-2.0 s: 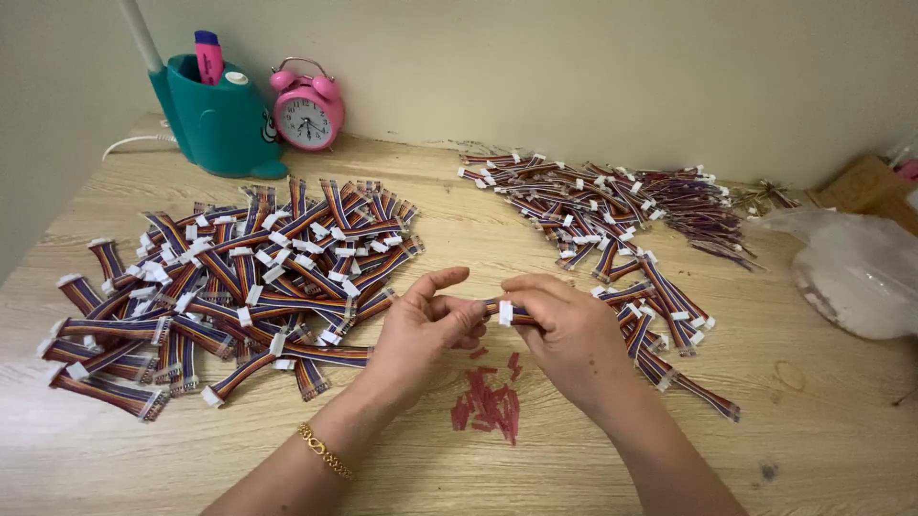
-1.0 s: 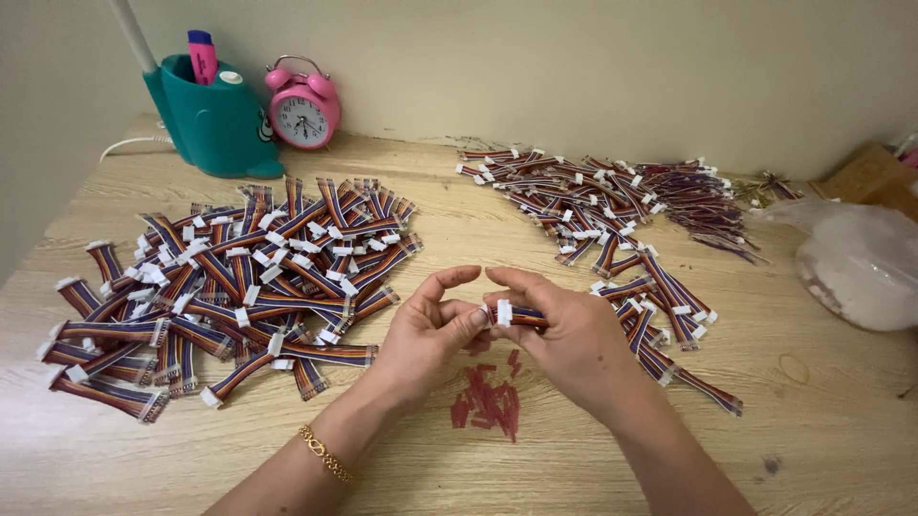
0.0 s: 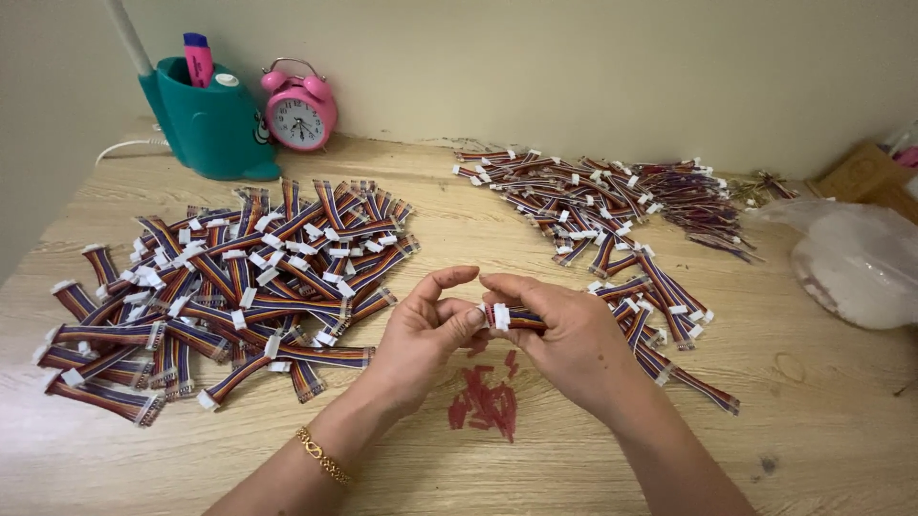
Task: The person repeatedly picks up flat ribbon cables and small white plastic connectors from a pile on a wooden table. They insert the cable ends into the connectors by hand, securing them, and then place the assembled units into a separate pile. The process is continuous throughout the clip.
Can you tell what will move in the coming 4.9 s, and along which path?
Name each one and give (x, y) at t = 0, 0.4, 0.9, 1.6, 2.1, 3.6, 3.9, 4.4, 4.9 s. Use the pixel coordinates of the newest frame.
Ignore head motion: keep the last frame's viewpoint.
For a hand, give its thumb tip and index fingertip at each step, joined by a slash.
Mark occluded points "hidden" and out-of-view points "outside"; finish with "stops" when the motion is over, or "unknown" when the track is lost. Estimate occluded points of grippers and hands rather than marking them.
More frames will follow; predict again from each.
left hand: (481, 313)/(475, 272) (483, 316)/(477, 274) (483, 314)/(474, 271) (483, 313)/(469, 274) (478, 314)/(471, 276) (474, 308)/(470, 281) (474, 309)/(469, 285) (478, 309)/(479, 298) (482, 316)/(479, 298)
right hand: (499, 329)/(486, 280) (501, 330)/(486, 278) (505, 331)/(484, 275) (494, 327)/(485, 278) (494, 325)/(482, 302) (497, 333)/(488, 300) (496, 336)/(488, 299) (500, 335)/(492, 299) (495, 331)/(482, 307)

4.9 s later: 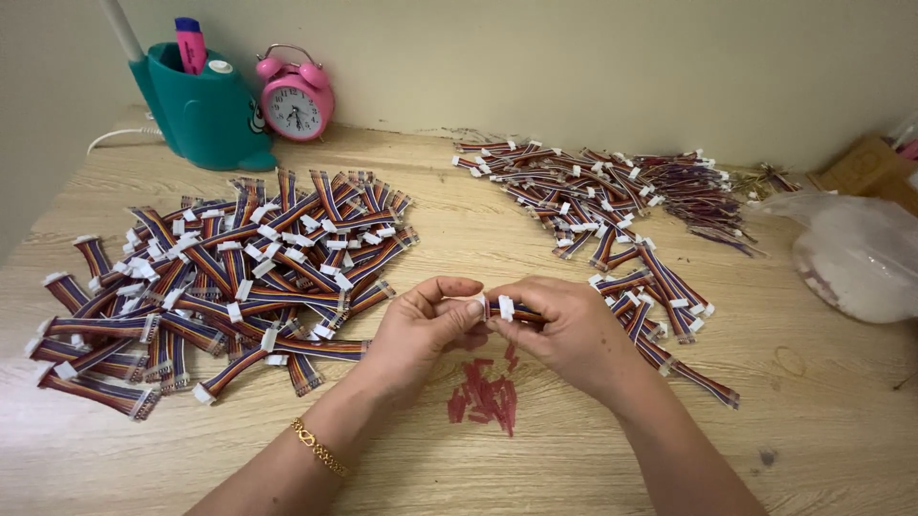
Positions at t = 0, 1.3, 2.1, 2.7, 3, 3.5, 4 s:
multicolor ribbon cable with white connector: (493, 305) (489, 304) (490, 303) (483, 306) (482, 302) (482, 304) (445, 229)
multicolor ribbon cable with white connector: (532, 312) (526, 315) (535, 305) (504, 310) (502, 308) (504, 312) (625, 226)
left hand: (482, 309)/(478, 291) (482, 303)/(479, 294) (474, 302)/(475, 289) (480, 308)/(481, 297) (478, 304)/(480, 293) (470, 302)/(476, 290) (407, 238)/(400, 223)
right hand: (494, 324)/(482, 299) (492, 321)/(480, 301) (504, 314)/(510, 288) (488, 314)/(495, 306) (487, 309)/(488, 302) (494, 312)/(498, 307) (585, 252)/(618, 212)

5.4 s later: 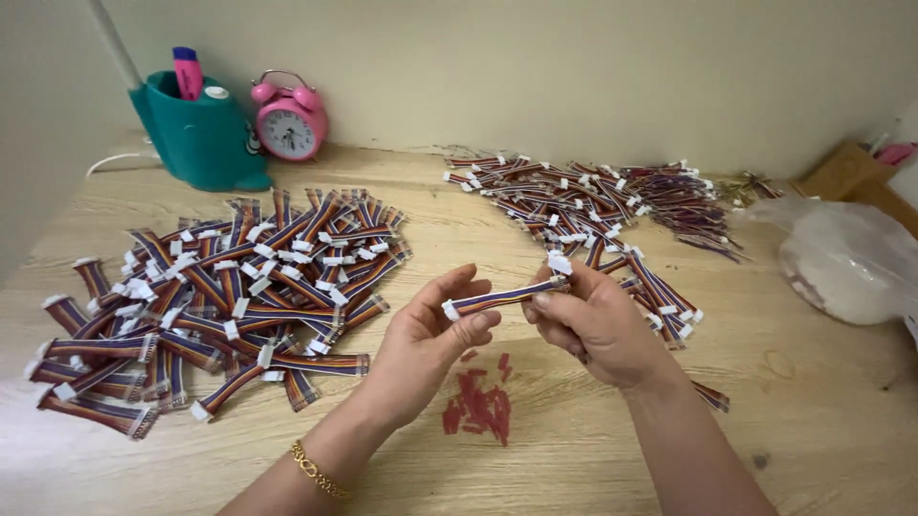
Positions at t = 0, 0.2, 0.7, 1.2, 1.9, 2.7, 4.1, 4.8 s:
multicolor ribbon cable with white connector: (567, 274) (564, 272) (564, 271) (493, 347) (515, 329) (530, 308) (515, 323) (515, 326)
multicolor ribbon cable with white connector: (505, 297) (503, 294) (495, 287) (451, 265) (464, 275) (480, 303) (479, 319) (479, 321)
small red plastic clip: hidden hidden hidden hidden (487, 342) (487, 318) (478, 320) (478, 321)
left hand: (487, 321)/(474, 270) (478, 313)/(484, 291) (458, 298)/(470, 286) (408, 275)/(421, 266) (423, 281)/(429, 269) (459, 301)/(456, 285) (469, 318)/(464, 290) (471, 320)/(463, 287)
right hand: (536, 298)/(535, 286) (535, 294)/(536, 286) (534, 270)/(537, 278) (474, 365)/(483, 360) (494, 349)/(479, 333) (488, 328)/(488, 306) (487, 331)/(483, 310) (486, 330)/(478, 309)

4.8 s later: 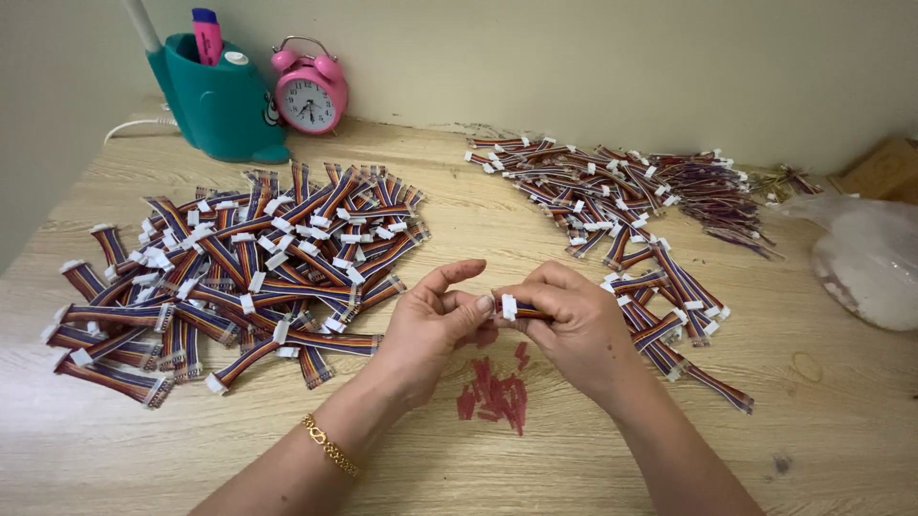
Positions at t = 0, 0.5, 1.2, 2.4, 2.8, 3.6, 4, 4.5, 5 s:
multicolor ribbon cable with white connector: (535, 311) (546, 298) (524, 310) (548, 303) (532, 307) (484, 265) (488, 267) (494, 271) (499, 276)
multicolor ribbon cable with white connector: (498, 304) (497, 290) (502, 307) (499, 261) (396, 217) stops
left hand: (490, 303)/(482, 269) (475, 286)/(478, 272) (495, 307)/(501, 294) (452, 263)/(451, 244) (463, 280)/(456, 243) (441, 272)/(444, 256) (446, 271)/(449, 256) (452, 274)/(455, 261) (460, 277)/(462, 264)
right hand: (505, 314)/(498, 292) (518, 305)/(517, 280) (510, 311)/(520, 315) (520, 302)/(523, 302) (514, 310)/(507, 301) (537, 331)/(533, 320) (523, 347)/(518, 346) (522, 375)/(529, 370) (520, 318)/(512, 312)

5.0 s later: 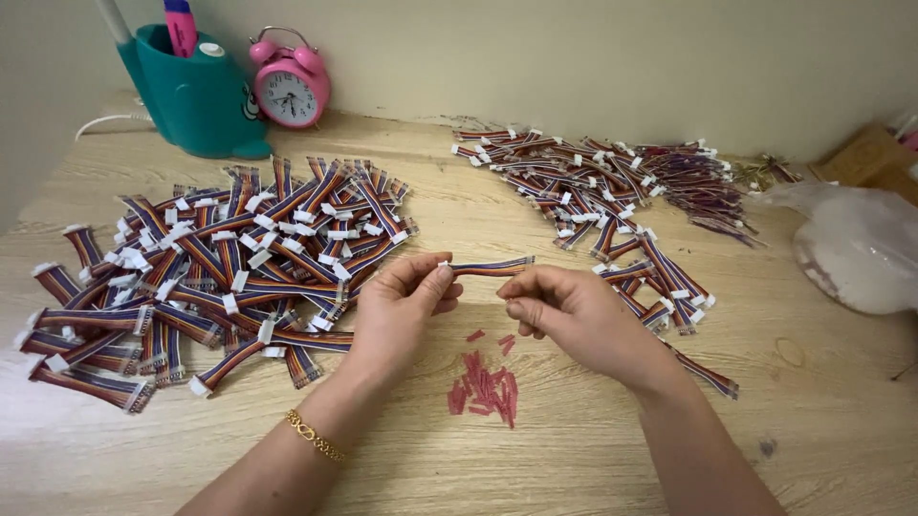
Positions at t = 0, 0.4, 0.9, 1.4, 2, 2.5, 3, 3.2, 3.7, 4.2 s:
multicolor ribbon cable with white connector: (488, 268) (499, 285) (525, 301) (523, 302) (522, 298) (523, 300) (521, 304) (519, 303) (500, 303) (490, 303)
left hand: (448, 269)/(450, 257) (467, 282)/(468, 268) (485, 298)/(480, 273) (483, 298)/(478, 271) (477, 295)/(479, 272) (484, 296)/(483, 274) (481, 300)/(477, 273) (493, 302)/(482, 271) (482, 301)/(483, 276) (474, 301)/(484, 277)
right hand: (509, 309)/(501, 303) (519, 284)/(514, 276) (499, 312)/(494, 259) (488, 311)/(489, 259) (490, 310)/(491, 263) (492, 307)/(485, 267) (494, 308)/(484, 276) (500, 306)/(484, 272) (489, 307)/(481, 287) (483, 312)/(481, 297)

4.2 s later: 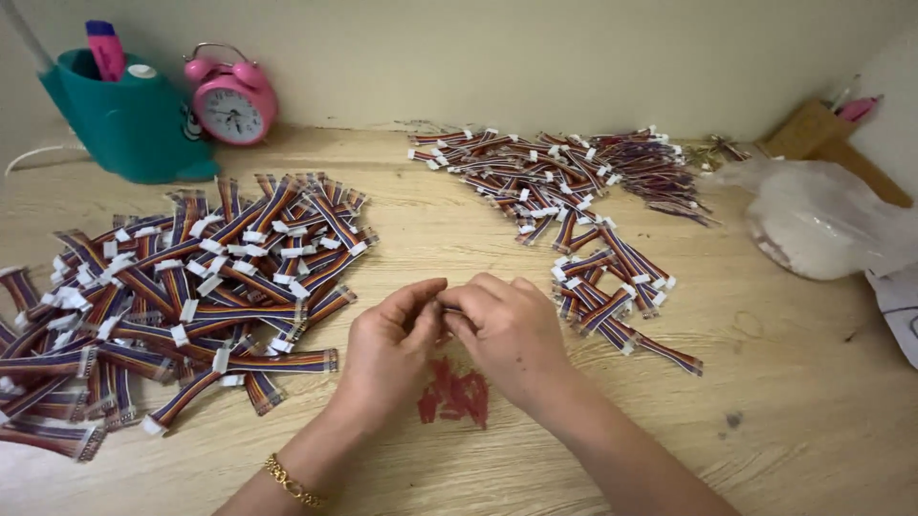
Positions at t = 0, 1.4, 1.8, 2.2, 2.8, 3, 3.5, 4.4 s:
multicolor ribbon cable with white connector: (452, 308) (470, 304) (453, 304) (449, 280) (455, 287) (456, 287) (452, 294) (441, 292)
multicolor ribbon cable with white connector: hidden hidden hidden hidden (622, 288) (630, 284) (482, 286) (461, 303)
left hand: (434, 309)/(444, 283) (441, 304)/(439, 284) (436, 303)/(424, 282) (406, 278)/(400, 263) (414, 286)/(408, 269) (416, 286)/(409, 268) (426, 295)/(424, 282) (426, 295)/(421, 282)
right hand: (445, 318)/(441, 303) (445, 316)/(440, 298) (434, 309)/(429, 292) (582, 258)/(583, 238) (595, 287)/(621, 303) (609, 289)/(623, 294) (471, 296)/(467, 274) (458, 311)/(445, 294)

